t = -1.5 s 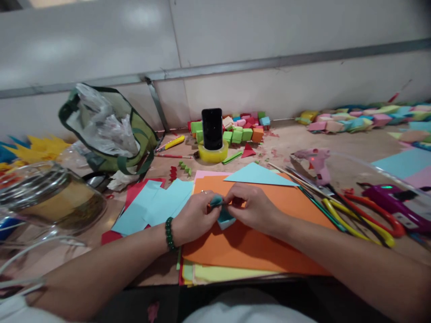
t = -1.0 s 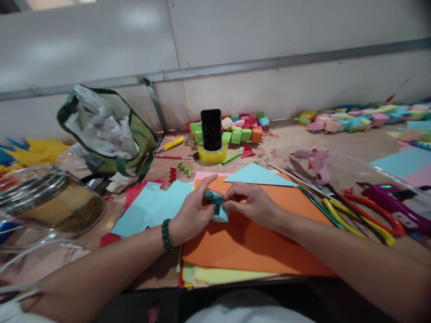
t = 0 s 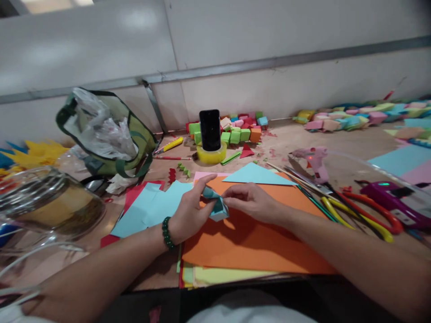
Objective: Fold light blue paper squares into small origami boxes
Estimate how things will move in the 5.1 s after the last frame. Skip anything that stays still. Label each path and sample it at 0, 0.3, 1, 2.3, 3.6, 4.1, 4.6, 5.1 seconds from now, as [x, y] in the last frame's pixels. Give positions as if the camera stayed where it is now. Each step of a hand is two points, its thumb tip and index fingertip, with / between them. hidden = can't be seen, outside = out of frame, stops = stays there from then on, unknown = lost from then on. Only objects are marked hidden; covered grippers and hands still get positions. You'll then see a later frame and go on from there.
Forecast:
light blue origami box: [217, 205] [222, 211] [224, 215] [220, 206] [212, 195] [215, 200] [213, 191] [216, 192]
left hand: [214, 200]/[216, 176] [215, 208]/[223, 179] [216, 211]/[218, 217] [217, 201]/[220, 203] [205, 196]/[210, 198] [209, 194]/[213, 196] [203, 171]/[215, 175] [213, 181]/[221, 178]
right hand: [224, 201]/[223, 205] [228, 207]/[228, 208] [231, 206]/[225, 209] [225, 202]/[225, 200] [218, 191]/[217, 193] [209, 192]/[213, 193] [210, 182]/[217, 185] [219, 183]/[215, 186]

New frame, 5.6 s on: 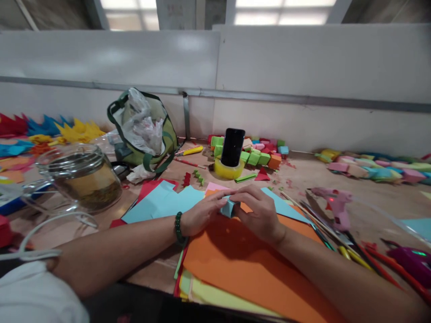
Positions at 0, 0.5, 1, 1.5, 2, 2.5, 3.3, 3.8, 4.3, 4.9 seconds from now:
light blue origami box: [228, 208] [228, 209] [225, 209] [222, 208] [223, 208] [226, 207] [228, 209] [228, 198] [230, 201] [230, 202]
left hand: [230, 198]/[238, 192] [233, 203]/[240, 194] [230, 202]/[231, 194] [226, 195]/[231, 196] [226, 197]/[229, 205] [229, 201]/[233, 201] [228, 204]/[236, 201] [223, 195]/[231, 191] [224, 200]/[221, 197] [222, 204]/[225, 199]
right hand: [237, 202]/[230, 202] [236, 204]/[229, 204] [228, 201]/[225, 191] [231, 205]/[224, 203] [232, 207]/[228, 204] [230, 201]/[234, 200] [231, 203]/[233, 203] [233, 188]/[235, 184] [237, 186]/[237, 197] [233, 202]/[230, 183]

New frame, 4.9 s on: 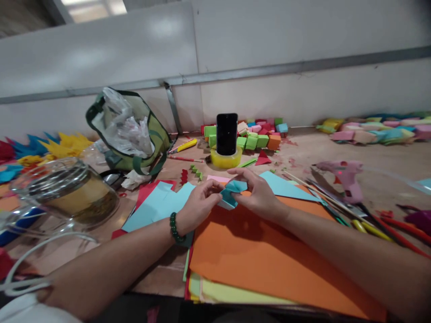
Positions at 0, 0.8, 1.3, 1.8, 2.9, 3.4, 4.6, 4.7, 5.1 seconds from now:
left hand: [222, 197]/[225, 192] [224, 195]/[225, 194] [226, 197]/[227, 196] [227, 198]/[222, 194] [223, 194]/[218, 196] [225, 192]/[219, 194] [225, 193]/[225, 191] stops
right hand: [234, 194]/[228, 174] [236, 192]/[230, 179] [236, 192]/[230, 187] [236, 195]/[226, 176] [241, 189]/[235, 180] [231, 185]/[229, 191] [228, 188]/[227, 190] stops

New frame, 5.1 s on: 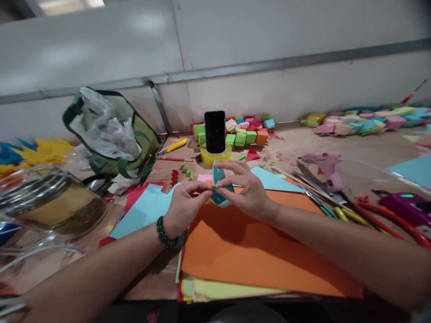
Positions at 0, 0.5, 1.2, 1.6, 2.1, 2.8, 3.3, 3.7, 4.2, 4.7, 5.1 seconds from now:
left hand: [214, 192]/[213, 191] [221, 197]/[223, 189] [216, 195]/[218, 183] [217, 198]/[223, 187] [221, 195]/[224, 187] [224, 201]/[223, 178] [224, 200]/[223, 193] [219, 194]/[213, 189] [216, 193]/[208, 193] [212, 194]/[208, 194] [213, 193]/[211, 186]
right hand: [218, 186]/[217, 190] [221, 187]/[219, 190] [221, 188]/[221, 193] [222, 189]/[221, 193] [223, 189]/[221, 188] [220, 189]/[222, 191] [221, 189]/[222, 193] [220, 189]/[218, 191] [222, 194]/[218, 191] [225, 190]/[223, 184] [225, 188]/[218, 185]

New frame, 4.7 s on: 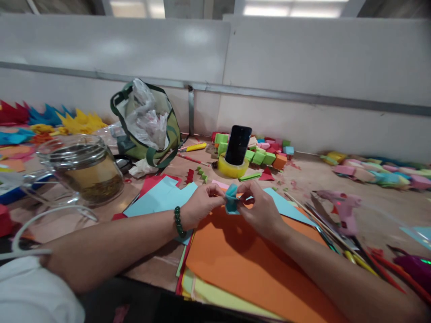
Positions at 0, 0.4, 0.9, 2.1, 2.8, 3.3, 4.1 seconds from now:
left hand: [229, 202]/[224, 200] [230, 201]/[228, 194] [234, 199]/[230, 194] [238, 208]/[238, 196] [236, 206]/[240, 199] [229, 202]/[229, 200] [228, 198]/[226, 199]
right hand: [239, 202]/[239, 195] [241, 200]/[234, 195] [248, 200]/[240, 199] [238, 198]/[238, 205] [239, 200]/[238, 198] [239, 199]/[233, 201] [236, 196]/[236, 199]

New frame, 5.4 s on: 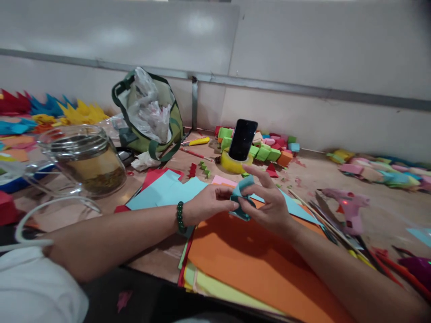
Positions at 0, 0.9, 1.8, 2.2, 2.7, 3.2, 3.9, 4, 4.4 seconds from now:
light blue origami box: [242, 199] [233, 201] [229, 198] [231, 206] [233, 209] [232, 207] [235, 214] [232, 209] [232, 213]
left hand: [246, 206]/[246, 203] [226, 201]/[229, 203] [223, 195]/[225, 196] [225, 204]/[228, 206] [224, 207]/[226, 207] [225, 205]/[224, 208] [224, 208]/[225, 212] [224, 206]/[224, 209] [224, 205]/[228, 206]
right hand: [242, 198]/[242, 199] [238, 199]/[236, 203] [239, 197]/[234, 198] [238, 204]/[233, 207] [237, 207]/[235, 196] [235, 197]/[237, 189] [236, 197]/[234, 203] [241, 187]/[237, 195] [233, 204]/[236, 207]

